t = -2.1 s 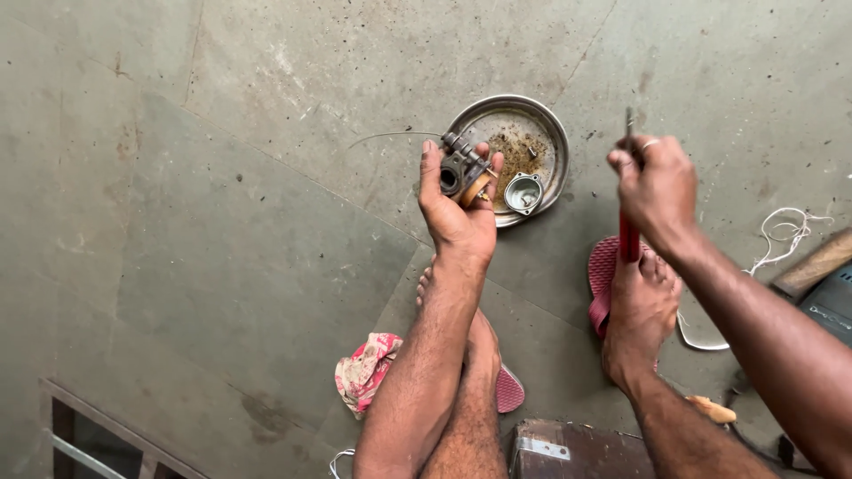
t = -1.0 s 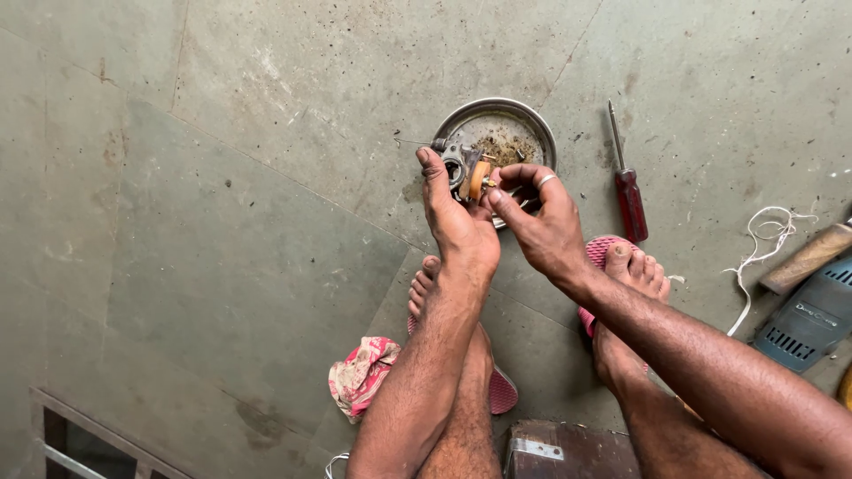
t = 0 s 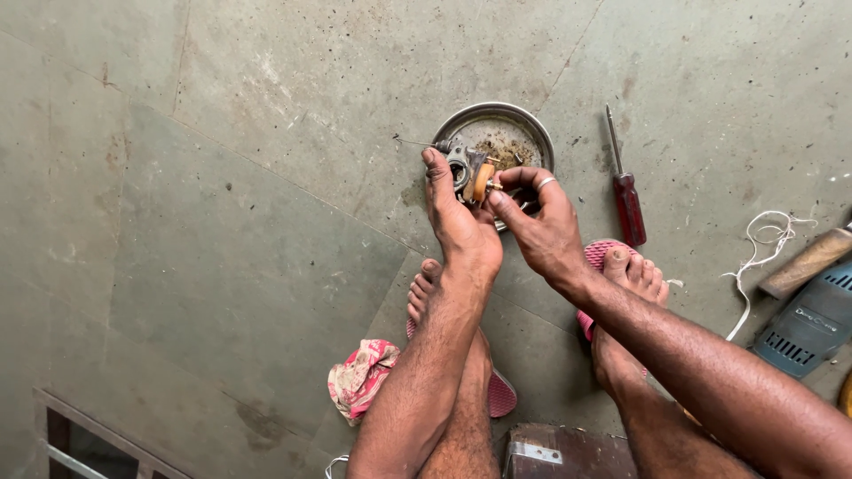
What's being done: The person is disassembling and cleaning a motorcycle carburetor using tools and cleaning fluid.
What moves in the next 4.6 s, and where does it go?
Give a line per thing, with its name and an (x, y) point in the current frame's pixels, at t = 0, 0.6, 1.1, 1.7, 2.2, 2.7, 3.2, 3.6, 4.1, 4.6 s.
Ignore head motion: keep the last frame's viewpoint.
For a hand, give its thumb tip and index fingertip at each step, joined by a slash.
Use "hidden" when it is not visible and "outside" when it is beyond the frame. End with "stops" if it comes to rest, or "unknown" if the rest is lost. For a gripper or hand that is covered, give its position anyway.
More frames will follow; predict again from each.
carburetor body with orange float: (467, 174) (467, 174) (464, 179) (458, 189) (435, 187) (438, 197) (439, 196) (439, 196) (440, 197) (427, 195)
red-handled screwdriver: (623, 182) (623, 182) (618, 187) (613, 191) (535, 275) (530, 281) (532, 281) (531, 281) (531, 284) (513, 285)
thick brass jet holder: (494, 185) (495, 187) (571, 109) (651, 49) stops
left hand: (423, 160)/(446, 150) (421, 158)/(447, 149) (423, 160)/(436, 151) (426, 156)/(450, 157) (398, 159)/(426, 155) (412, 172)/(428, 169) (414, 169)/(425, 165) (413, 169)/(424, 164) (412, 170)/(424, 167) (398, 172)/(409, 169)
right hand: (495, 195)/(503, 178) (501, 195)/(507, 181) (581, 117)/(587, 113) (605, 205)/(627, 190) (551, 299)/(547, 268) (549, 307)/(539, 277) (547, 310)/(538, 279) (547, 310)/(540, 277) (544, 312)/(536, 280) (522, 315)/(524, 271)

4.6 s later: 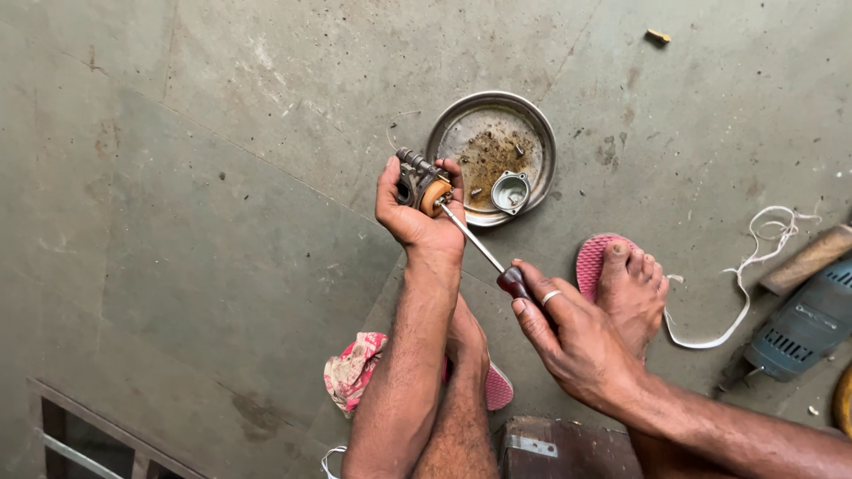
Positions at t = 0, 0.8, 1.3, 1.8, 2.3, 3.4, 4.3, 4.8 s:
carburetor body with orange float: (423, 185) (431, 178) (444, 188) (452, 181) (459, 175) (473, 174) (449, 176) (438, 171)
red-handled screwdriver: (510, 278) (518, 281) (537, 271) (535, 268) (542, 264) (536, 221) (636, 217) (635, 237)
small brass jet: hidden hidden hidden hidden (472, 198) (494, 187) (488, 181) (485, 177)
left hand: (393, 161)/(405, 157) (398, 158)/(413, 136) (412, 164)/(425, 150) (430, 155)/(435, 143) (444, 149)/(439, 135) (440, 150)/(448, 146) (417, 148)/(432, 148) (405, 141)/(422, 143)
right hand: (520, 308)/(521, 263) (540, 284)/(506, 260) (539, 296)/(529, 258) (521, 286)/(517, 264) (514, 241)/(508, 253) (500, 183)/(491, 196) (618, 199)/(629, 190) (651, 256)/(656, 225)

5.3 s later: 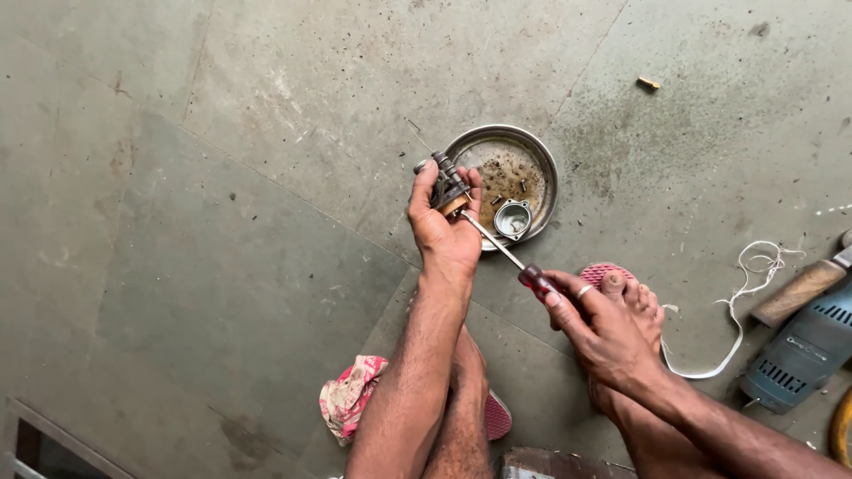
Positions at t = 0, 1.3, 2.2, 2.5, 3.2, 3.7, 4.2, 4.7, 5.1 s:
carburetor body with orange float: (450, 190) (440, 179) (449, 172) (452, 173) (481, 175) (469, 188) (466, 182) (459, 179) (455, 175)
red-handled screwdriver: (530, 275) (533, 267) (534, 272) (528, 271) (548, 272) (562, 267) (584, 255) (607, 244) (625, 235)
slender brass jet tube: hidden hidden hidden hidden hidden hidden (487, 208) (499, 206) (509, 181)
left hand: (427, 166)/(435, 164) (404, 160)/(437, 153) (415, 154)/(441, 149) (420, 155)/(441, 151) (459, 156)/(468, 145) (439, 171)/(454, 159) (433, 168)/(455, 159) (425, 169)/(446, 155) (476, 167)/(444, 158)
right hand: (556, 303)/(554, 277) (549, 299)/(547, 256) (535, 298)/(527, 264) (536, 270)/(521, 260) (515, 243)/(525, 253) (521, 219)/(525, 215) (490, 208)/(494, 205) (499, 214)/(507, 206) (616, 164)/(620, 163)

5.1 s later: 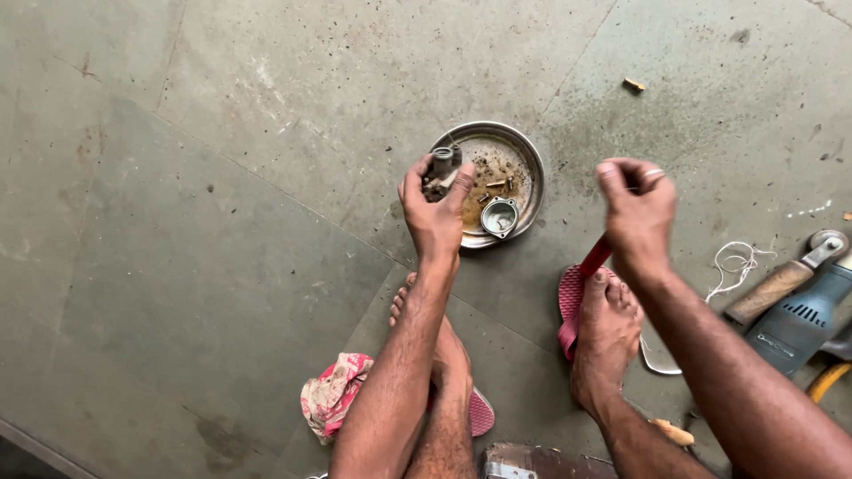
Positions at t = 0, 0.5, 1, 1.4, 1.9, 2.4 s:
carburetor body with orange float: (442, 176) (430, 177) (444, 173) (437, 181) (453, 174) (455, 187)
red-handled screwdriver: (610, 239) (658, 220) (705, 201) stops
slender brass jet tube: (495, 184) (495, 184) (495, 184) (506, 161) (580, 140) (641, 93)
left hand: (464, 168)/(431, 158) (409, 159)/(426, 171) (460, 167)/(437, 157) (449, 169)/(431, 164) (469, 166)/(452, 154) (465, 182)/(437, 161)
right hand: (602, 169)/(606, 167) (640, 164)/(670, 142) (507, 189)/(509, 181) (509, 169)/(517, 163) (590, 149)/(598, 148) (669, 180)/(672, 182)

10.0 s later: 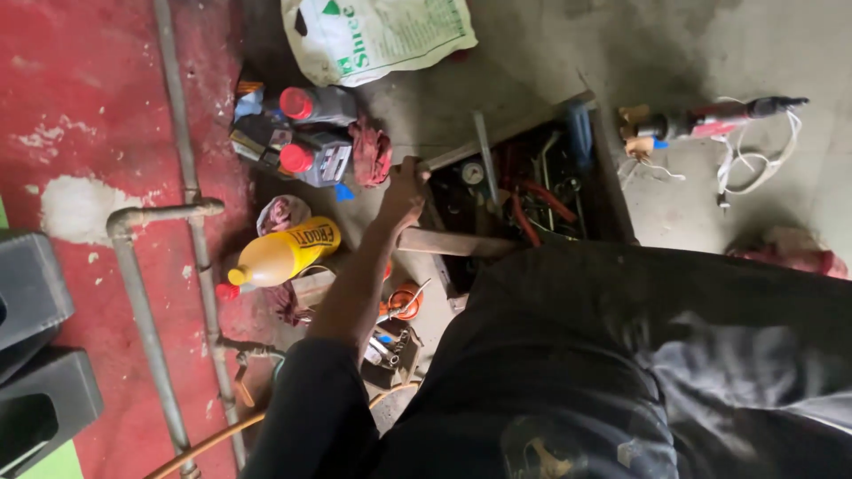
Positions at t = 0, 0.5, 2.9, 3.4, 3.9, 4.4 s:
left hand: (422, 177)/(427, 169) (423, 170)/(415, 157) outside outside (780, 75)/(789, 24) (743, 31)/outside

